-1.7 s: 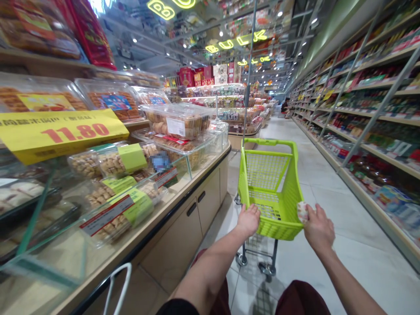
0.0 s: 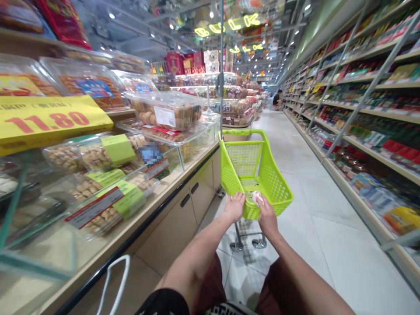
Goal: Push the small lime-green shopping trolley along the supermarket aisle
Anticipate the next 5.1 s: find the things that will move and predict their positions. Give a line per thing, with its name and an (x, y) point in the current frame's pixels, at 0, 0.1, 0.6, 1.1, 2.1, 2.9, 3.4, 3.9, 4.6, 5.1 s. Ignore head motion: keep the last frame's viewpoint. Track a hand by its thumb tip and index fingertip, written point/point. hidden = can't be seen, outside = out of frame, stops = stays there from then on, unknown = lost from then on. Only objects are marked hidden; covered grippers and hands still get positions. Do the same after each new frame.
lime-green shopping trolley: (251, 178) (252, 177) (255, 175) (255, 171) (256, 172) (259, 176) (271, 187) (275, 190) (258, 182) (261, 185)
white patterned cloth: (257, 198) (259, 197) (273, 195) (264, 194) (259, 191) (261, 197) (300, 216) (319, 211) (303, 198) (269, 190)
left hand: (240, 206)/(245, 196) (243, 204)/(247, 195) (259, 204)/(263, 195) (247, 218)/(254, 206) (243, 207)/(247, 196) (250, 197)/(252, 186) (264, 192)/(268, 189) (254, 186)/(259, 180) (246, 189)/(253, 181) (247, 192)/(254, 183)
right hand: (265, 210)/(257, 197) (265, 209)/(258, 197) (281, 207)/(274, 194) (266, 209)/(259, 199) (261, 203)/(256, 193) (269, 208)/(262, 195) (308, 224)/(304, 211) (325, 216)/(323, 204) (307, 202)/(307, 193) (271, 194)/(269, 183)

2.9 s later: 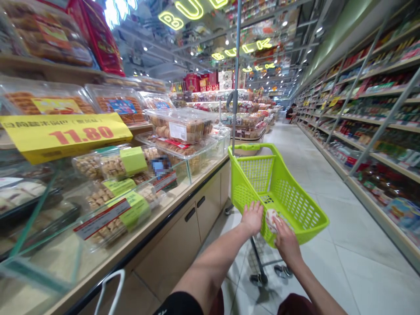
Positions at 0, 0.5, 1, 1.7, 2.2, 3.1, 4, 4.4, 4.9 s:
lime-green shopping trolley: (270, 195) (284, 210) (288, 213) (268, 203) (272, 206) (292, 223) (292, 223) (290, 223) (287, 223)
white patterned cloth: (272, 220) (320, 249) (346, 246) (324, 227) (281, 212) (261, 194) (263, 200) (253, 184) (257, 192)
left hand: (259, 219)/(262, 206) (276, 214)/(281, 211) (265, 207)/(270, 200) (254, 210)/(263, 201) (256, 213)/(264, 203) (266, 196)/(264, 192) (264, 204)/(261, 197) (256, 191)/(259, 187) (254, 197)/(258, 193)
right hand: (281, 234)/(273, 218) (331, 261)/(326, 243) (354, 254)/(351, 237) (330, 232)/(328, 221) (284, 218)/(281, 205) (264, 201)/(262, 198) (269, 190)/(269, 191) (283, 205)/(281, 203) (348, 246)/(346, 237)

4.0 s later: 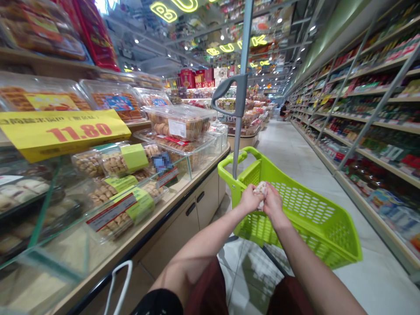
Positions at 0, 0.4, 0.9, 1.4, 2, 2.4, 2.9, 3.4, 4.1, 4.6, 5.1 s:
lime-green shopping trolley: (287, 212) (285, 212) (282, 213) (277, 206) (275, 204) (281, 203) (275, 199) (274, 200) (274, 202) stops
white patterned cloth: (261, 192) (251, 179) (255, 186) (263, 193) (272, 198) (278, 200) (288, 209) (287, 209) (311, 221) (316, 222) (308, 217)
left hand: (261, 196)/(258, 190) (254, 184)/(256, 180) (252, 190)/(255, 187) (260, 196)/(262, 192) (270, 203)/(272, 199) (275, 204)/(277, 199) (273, 212)/(275, 197) (251, 202)/(256, 191) (250, 202)/(256, 191) (242, 198)/(249, 186) (242, 197)/(248, 185)
right hand: (266, 183)/(266, 184) (278, 196)/(276, 195) (334, 230)/(332, 223) (331, 232)/(330, 226) (334, 232)/(336, 225) (300, 218)/(299, 209) (292, 208)/(295, 200) (295, 224)/(286, 209) (317, 241)/(310, 223) (323, 237)/(316, 221) unknown

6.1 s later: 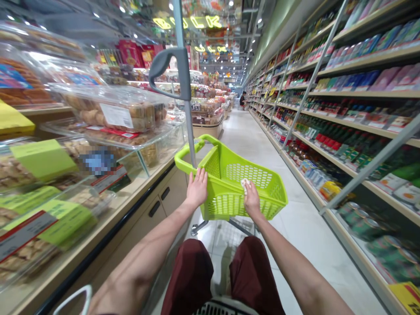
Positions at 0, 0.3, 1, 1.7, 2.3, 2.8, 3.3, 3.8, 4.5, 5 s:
lime-green shopping trolley: (232, 182) (235, 183) (239, 185) (235, 188) (230, 190) (229, 185) (233, 184) stops
white patterned cloth: (245, 185) (216, 176) (200, 167) (249, 186) (267, 193) (265, 193) (262, 189) (233, 184) (190, 177) (195, 195)
left hand: (203, 188)/(206, 173) (203, 189)/(205, 173) (186, 178)/(189, 163) (208, 186)/(214, 173) (205, 188)/(214, 175) unknown
right hand: (248, 194)/(245, 183) (222, 187)/(217, 175) (207, 179)/(198, 169) (251, 195)/(244, 186) (275, 208)/(267, 196) (268, 203)/(262, 192) (264, 200)/(259, 187) unknown

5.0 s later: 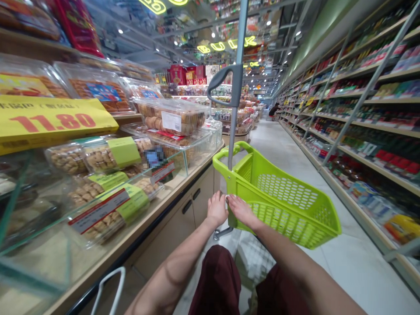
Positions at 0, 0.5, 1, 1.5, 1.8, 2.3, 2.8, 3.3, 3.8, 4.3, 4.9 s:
white patterned cloth: (228, 199) (229, 190) (231, 186) (239, 196) (240, 200) (246, 203) (250, 201) (249, 198) (250, 209) (251, 208) (249, 203)
left hand: (225, 211)/(225, 196) (227, 211)/(227, 196) (238, 193)/(239, 193) (239, 195)/(239, 195) (240, 193)/(242, 198) (245, 195)/(241, 195) (240, 196)/(241, 192) (256, 207)/(253, 202) (256, 218)/(255, 213) (259, 218)/(257, 214) (254, 209)/(251, 206)
right hand: (232, 205)/(224, 199) (235, 200)/(227, 193) (235, 197)/(234, 182) (242, 192)/(241, 187) (242, 196)/(241, 190) (249, 196)/(249, 191) (253, 192)/(256, 188) (251, 191)/(255, 186) (251, 194)/(252, 192) (254, 190)/(258, 189) (261, 188)/(262, 186)

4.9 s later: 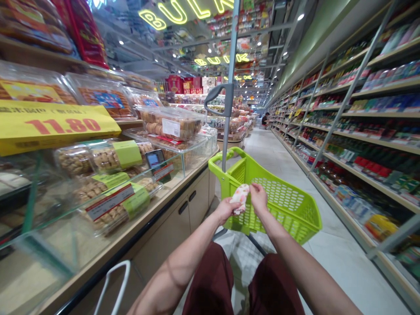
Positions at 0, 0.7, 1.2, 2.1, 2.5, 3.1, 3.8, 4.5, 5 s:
lime-green shopping trolley: (265, 196) (265, 196) (262, 196) (261, 192) (258, 189) (259, 193) (260, 195) stops
white patterned cloth: (240, 199) (231, 195) (223, 193) (218, 189) (220, 171) (228, 187) (243, 202) (255, 198) (261, 210)
left hand: (244, 203)/(241, 202) (240, 211)/(241, 205) (224, 198)/(224, 199) (220, 201)/(218, 196) (217, 200)/(214, 190) (224, 208)/(222, 195) (236, 214)/(235, 200) (251, 226)/(253, 209) (259, 232)/(261, 213)
right hand: (250, 186)/(251, 185) (232, 200)/(234, 189) (228, 204)/(223, 192) (226, 196)/(219, 192) (227, 184)/(220, 177) (239, 198)/(230, 191) (252, 212)/(242, 204) (264, 213)/(255, 203) (272, 222)/(263, 213)

